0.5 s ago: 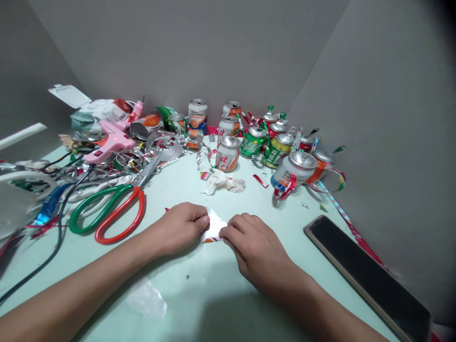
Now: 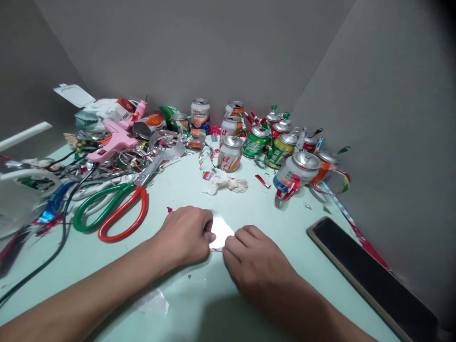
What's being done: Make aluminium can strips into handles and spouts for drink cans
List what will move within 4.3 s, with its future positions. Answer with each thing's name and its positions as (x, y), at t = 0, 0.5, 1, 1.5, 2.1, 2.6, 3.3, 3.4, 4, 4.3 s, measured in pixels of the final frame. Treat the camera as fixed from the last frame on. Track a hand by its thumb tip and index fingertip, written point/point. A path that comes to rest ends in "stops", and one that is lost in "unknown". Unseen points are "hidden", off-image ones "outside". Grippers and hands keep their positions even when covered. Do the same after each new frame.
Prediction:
silver and orange aluminium can piece: (218, 233) (219, 232) (221, 230) (224, 230) (225, 232) (224, 232) (227, 235) stops
left hand: (210, 233)/(205, 238) (212, 230)/(205, 241) (216, 230)/(209, 241) (213, 254)/(222, 255) (216, 254)/(220, 259) (219, 250)/(214, 256) (214, 254)/(220, 262) (215, 253)/(221, 261) (221, 240)/(214, 249) (222, 240)/(213, 247)
right hand: (237, 254)/(232, 267) (228, 245)/(230, 253) (228, 242)/(232, 252) (233, 244)/(239, 253) (239, 251)/(238, 259) (239, 246)/(238, 256) (243, 249)/(241, 259) (241, 248)/(239, 258) (240, 244)/(238, 250) (240, 244)/(240, 249)

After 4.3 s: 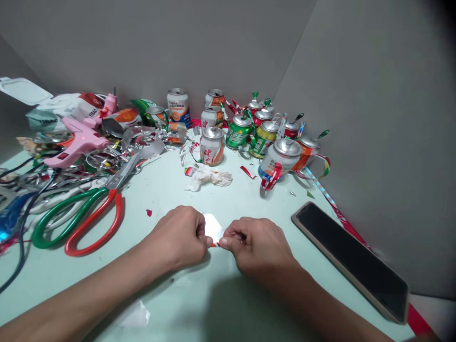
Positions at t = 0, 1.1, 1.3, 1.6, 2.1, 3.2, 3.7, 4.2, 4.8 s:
silver and orange aluminium can piece: (213, 230) (216, 229) (216, 228) (222, 234) (222, 234) (217, 229) stops
left hand: (206, 238)/(197, 247) (194, 251)/(208, 247) (197, 260)/(213, 259) (196, 257)/(209, 265) (209, 245)/(215, 255) (197, 253)/(207, 249) (207, 239)/(207, 245) (206, 237)/(204, 246) (206, 230)/(203, 235)
right hand: (225, 240)/(226, 245) (222, 237)/(234, 242) (225, 237)/(234, 242) (236, 229)/(240, 235) (232, 243)/(226, 251) (237, 239)/(231, 249) (232, 241)/(232, 253) (233, 237)/(232, 249) (232, 236)/(233, 245)

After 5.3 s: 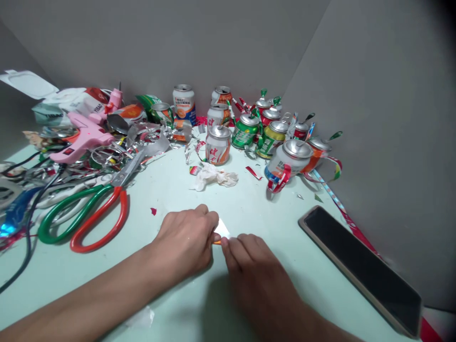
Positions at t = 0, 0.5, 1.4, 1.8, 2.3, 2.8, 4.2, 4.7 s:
left hand: (211, 230)/(208, 237) (202, 262)/(213, 257) (200, 269)/(210, 259) (200, 256)/(210, 255) (205, 247)/(206, 250) (207, 248)/(213, 251) (209, 225)/(204, 229) (206, 227)/(202, 230)
right hand: (240, 260)/(221, 254) (240, 259)/(223, 253) (238, 246)/(230, 247) (242, 253)/(231, 259) (245, 247)/(232, 251) (239, 240)/(230, 244) (231, 230)/(239, 238) (232, 256)/(213, 240)

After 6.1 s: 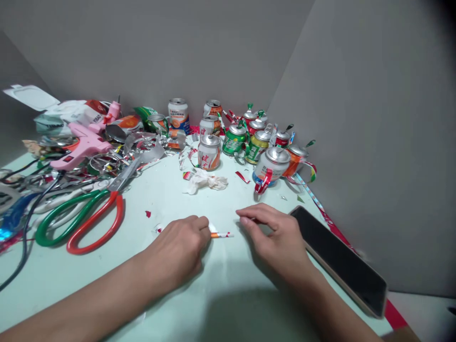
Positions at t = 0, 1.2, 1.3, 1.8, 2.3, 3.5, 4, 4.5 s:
silver and orange aluminium can piece: (215, 232) (210, 235) (207, 235) (209, 238) (192, 231) hidden hidden (193, 233)
pink hot glue gun: (86, 144) (86, 144) (86, 144) (86, 144) (86, 144) (85, 138) (72, 126) (88, 139)
left hand: (190, 246)/(204, 250) (189, 247)/(200, 255) (188, 242)/(197, 253) (192, 271)/(196, 269) (158, 226)/(161, 237) (91, 157)/(84, 147) (75, 151)/(67, 141) (84, 149)/(92, 163)
right hand: (245, 218)/(237, 215) (223, 241)/(219, 246) (226, 240)/(219, 247) (228, 250)/(218, 257) (223, 235)/(206, 239) unknown

